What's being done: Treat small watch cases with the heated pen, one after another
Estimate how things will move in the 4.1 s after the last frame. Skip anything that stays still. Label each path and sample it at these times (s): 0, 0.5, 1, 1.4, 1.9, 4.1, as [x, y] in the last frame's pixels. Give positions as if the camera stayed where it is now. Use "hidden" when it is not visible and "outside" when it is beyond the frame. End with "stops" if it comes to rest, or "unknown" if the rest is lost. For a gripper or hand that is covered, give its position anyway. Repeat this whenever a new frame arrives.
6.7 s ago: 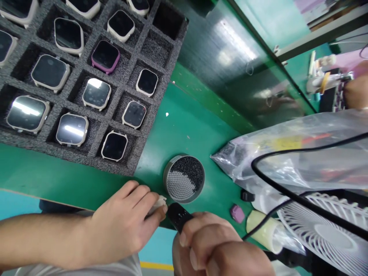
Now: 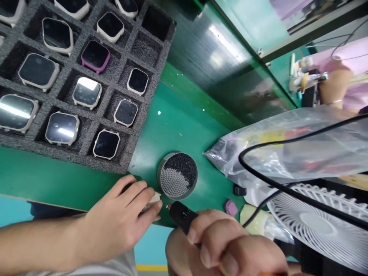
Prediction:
orange pen tool with black tip: hidden [213, 250] [205, 247] outside [273, 265] [222, 260]

